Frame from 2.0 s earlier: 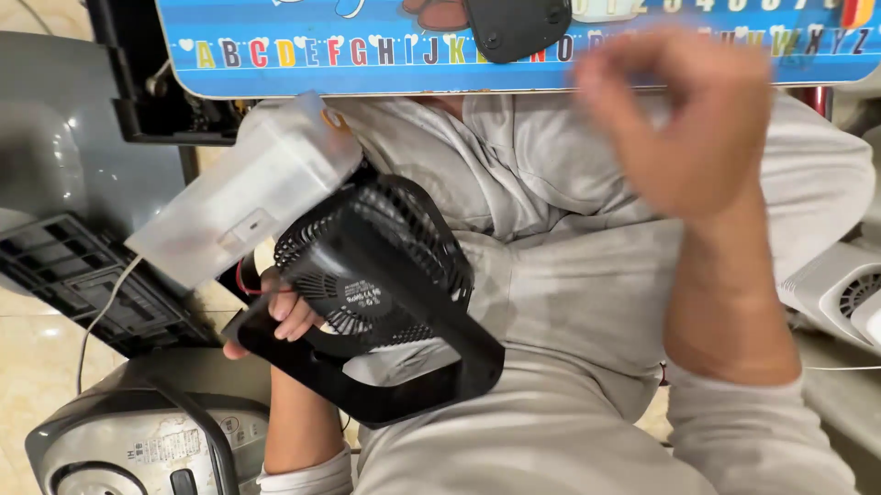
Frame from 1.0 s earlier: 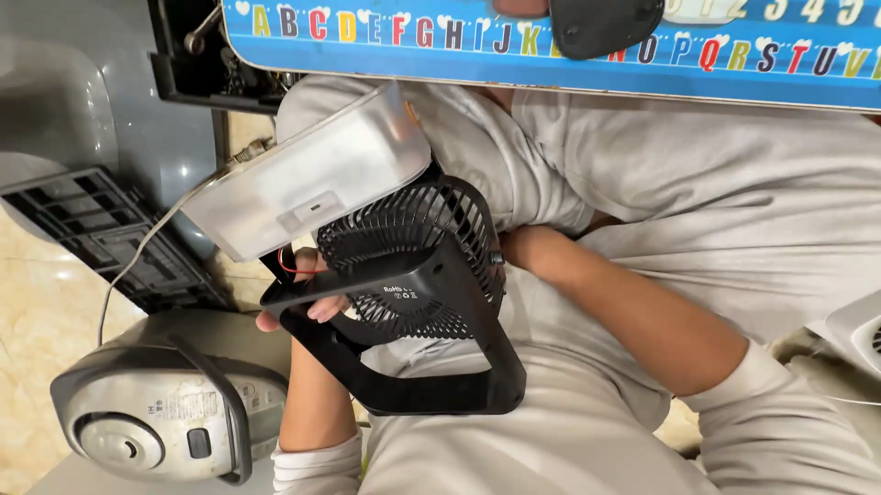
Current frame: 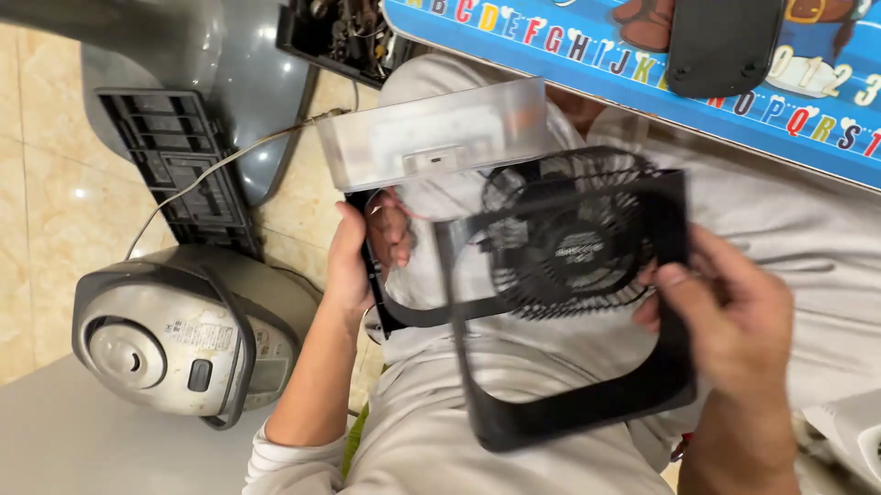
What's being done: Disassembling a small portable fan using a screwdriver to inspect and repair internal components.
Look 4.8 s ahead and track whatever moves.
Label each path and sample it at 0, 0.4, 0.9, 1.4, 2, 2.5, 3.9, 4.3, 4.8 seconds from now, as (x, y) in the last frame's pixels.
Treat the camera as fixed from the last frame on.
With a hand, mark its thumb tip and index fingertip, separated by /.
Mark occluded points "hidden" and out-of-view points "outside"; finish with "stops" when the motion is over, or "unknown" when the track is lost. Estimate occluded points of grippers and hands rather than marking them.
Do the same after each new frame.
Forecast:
black plastic fan frame half: (571, 309) (803, 268) (799, 263) outside (807, 195) (826, 339) outside outside outside
black plastic fan frame half: (447, 254) (454, 247) (475, 251) stops
black fan cage with blades: (567, 234) (586, 219) stops
left hand: (340, 203)/(393, 201) (347, 193)/(391, 190) (410, 234)/(416, 195) (649, 280)/(662, 185) (587, 227)/(592, 143) (591, 291)/(613, 298) (645, 191)/(615, 48) outside outside
right hand: (667, 282)/(670, 227) (773, 221)/(742, 178) outside/(878, 195) outside outside outside outside outside outside

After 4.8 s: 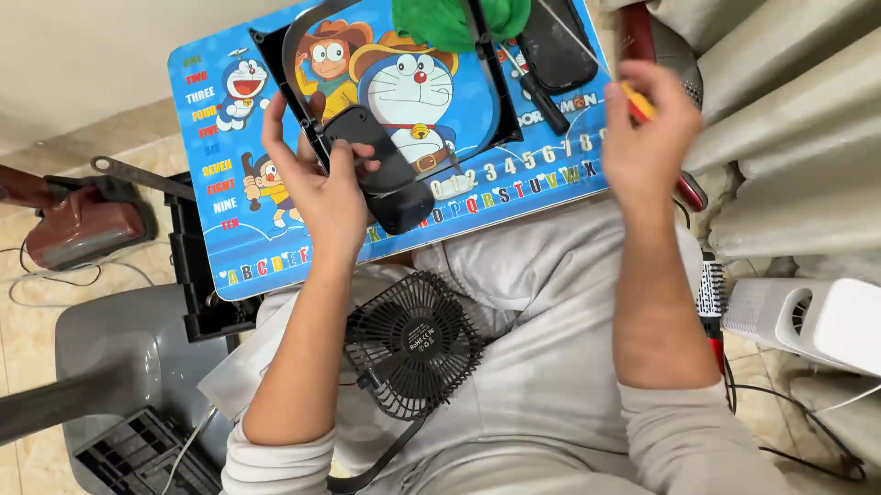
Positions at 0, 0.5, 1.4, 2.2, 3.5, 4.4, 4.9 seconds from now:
black plastic fan frame half: (392, 89) (390, 90) (391, 80) (395, 75) (239, 138) (230, 192) (230, 192)
black plastic fan frame half: (344, 419) (344, 419) (344, 419) (344, 419) (344, 419) (344, 419) (320, 447)
translucent fan tank with orange strap: (262, 360) (262, 360) (262, 360) (262, 360) (262, 360) (262, 360) (256, 379)
black fan cage with blades: (413, 344) (413, 344) (413, 344) (413, 344) (413, 344) (413, 344) (408, 370)
screwdriver with orange and red handle: (606, 71) (721, 118) (663, 129) (777, 99) (600, 80) (591, 106) (591, 106)
left hand: (343, 148)/(278, 96) (346, 161)/(285, 105) (350, 163)/(286, 102) (349, 147)/(290, 85) (283, 190)/(281, 155) (221, 428)/(183, 419) (234, 410)/(274, 381)
right hand: (615, 93)/(626, 70) (737, 113)/(766, 91) (667, 128)/(691, 99) (817, 112)/(865, 71) (584, 130)/(580, 109) (478, 143)/(478, 145) (455, 456)/(395, 310)

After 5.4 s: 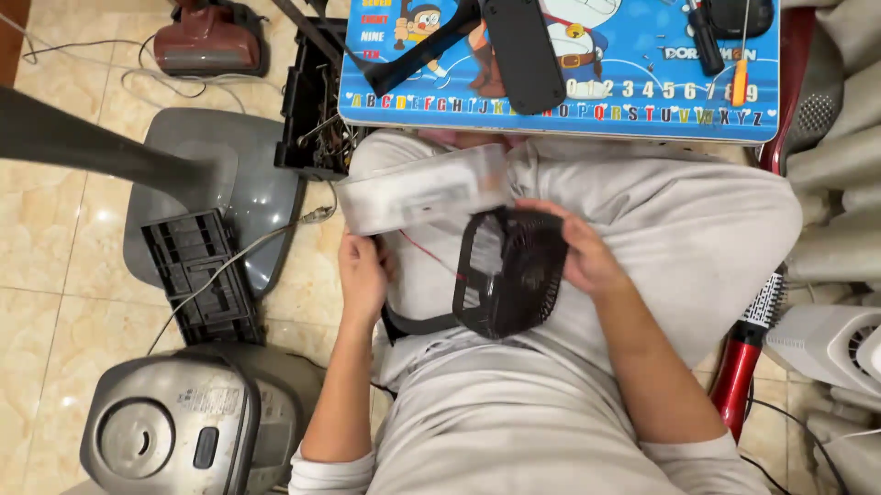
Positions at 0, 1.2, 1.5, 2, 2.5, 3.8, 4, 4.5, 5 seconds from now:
black plastic fan frame half: (434, 272) (477, 297) (478, 298) (508, 261) (430, 53) (481, 13) stops
translucent fan tank with orange strap: (424, 190) (554, 250) (558, 249) (658, 289) (650, 282) (643, 275) (647, 236) (690, 201) (600, 225)
black fan cage with blades: (509, 272) (538, 326) (538, 326) (538, 326) (538, 326) (538, 326) (555, 305) (553, 313) (529, 340)
left hand: (349, 227)/(374, 224) (445, 245)/(463, 219) (444, 244)/(465, 213) (449, 232)/(464, 203) (464, 128)/(416, 65) (537, 217)/(540, 191) (545, 361)/(554, 291) (585, 408)/(595, 341) (604, 277)/(590, 194)
right hand: (566, 215)/(526, 199) (575, 307)/(633, 250) (575, 318)/(637, 260) (718, 294)/(692, 218) (732, 276)/(682, 222) (728, 273)/(669, 226) (727, 257)/(677, 218) (705, 236)/(640, 212) (630, 256)/(578, 262)

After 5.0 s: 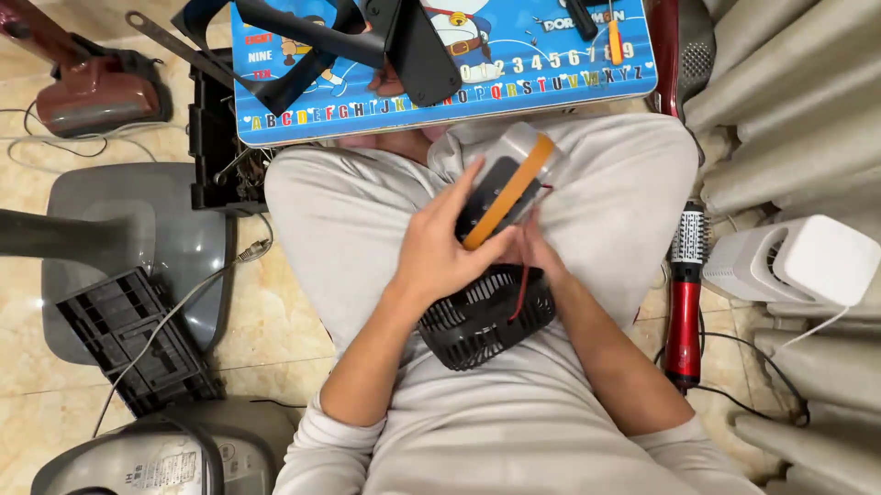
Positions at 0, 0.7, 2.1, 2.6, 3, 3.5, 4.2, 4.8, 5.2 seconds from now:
translucent fan tank with orange strap: (509, 186) (474, 219) (474, 217) (461, 218) (463, 212) (461, 216) (462, 215) (466, 221) (467, 223)
left hand: (514, 231)/(479, 154) (452, 234)/(458, 196) (396, 210)/(422, 209) (425, 233)/(413, 202) (422, 220)/(416, 195) (421, 223)/(412, 201) (420, 218)/(414, 203) (418, 230)/(415, 205) (418, 231)/(416, 212)
right hand: (552, 211)/(507, 228) (503, 216)/(501, 160) (537, 163)/(532, 164) (531, 160)/(498, 174) (499, 191)/(495, 159) (499, 205)/(491, 171) (496, 199)/(494, 172) (503, 208)/(495, 180) (496, 207)/(498, 185)

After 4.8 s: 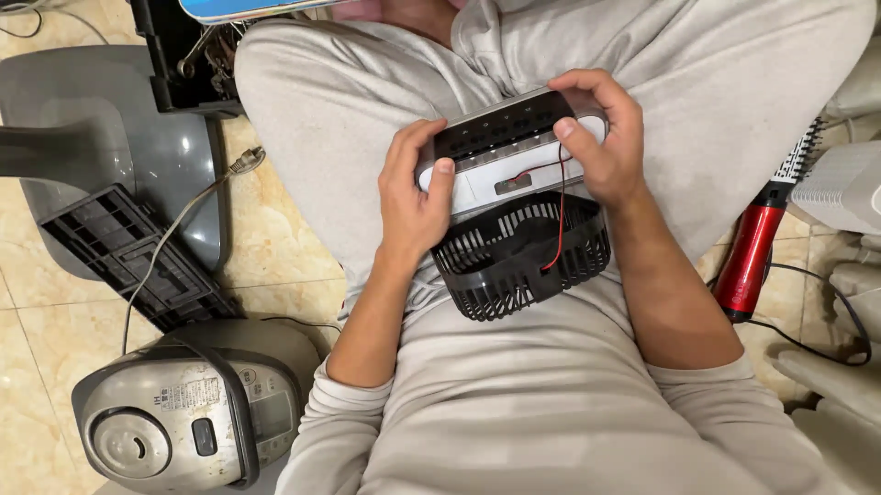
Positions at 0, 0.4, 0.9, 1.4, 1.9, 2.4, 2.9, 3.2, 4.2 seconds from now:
left hand: (448, 163)/(444, 126) (448, 163)/(445, 135) (449, 161)/(443, 136) (504, 150)/(477, 141) (499, 144)/(473, 145) (496, 141)/(472, 145) (495, 139)/(471, 145) (499, 138)/(477, 140) (496, 139)/(472, 151)
right hand: (563, 131)/(554, 88) (552, 127)/(556, 94) (552, 124)/(559, 99) (538, 141)/(546, 104) (536, 145)/(549, 106) (536, 144)/(548, 108) (535, 141)/(549, 108) (568, 111)/(550, 103) (587, 91)/(550, 96)

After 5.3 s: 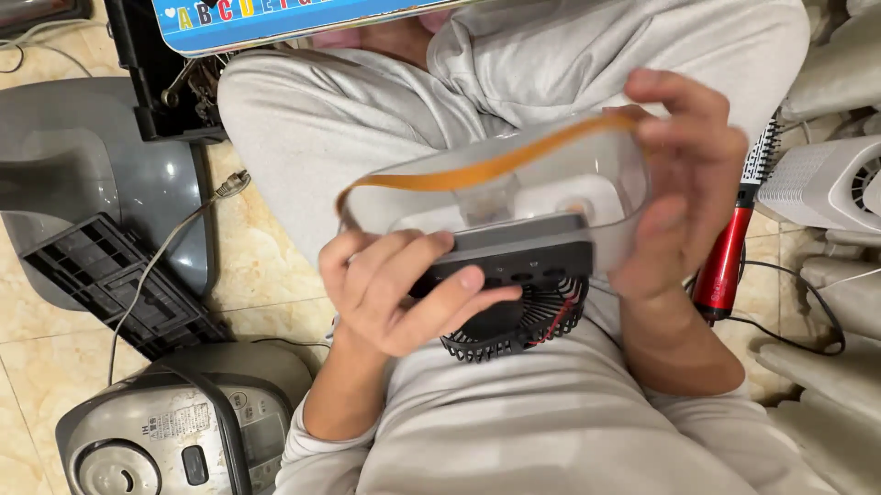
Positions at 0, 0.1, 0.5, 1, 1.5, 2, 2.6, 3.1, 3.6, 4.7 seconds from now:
translucent fan tank with orange strap: (496, 206) (488, 197) (498, 187) (464, 170) (447, 176) (435, 178) (431, 181) (434, 175) (452, 189) (483, 206)
screwdriver with orange and red handle: hidden hidden hidden hidden hidden (661, 260) (657, 286) (623, 279) (583, 258) (649, 265)
left hand: (515, 274)/(478, 262) (513, 261)/(485, 265) (510, 245)/(491, 186) (504, 233)/(450, 171) (472, 234)/(430, 160) (470, 238)/(422, 178) (473, 242)/(418, 191) (482, 239)/(424, 194) (496, 254)/(457, 210) (507, 274)/(462, 221)
right hand: (664, 199)/(642, 136) (675, 179)/(660, 109) (554, 214)/(571, 127) unknown

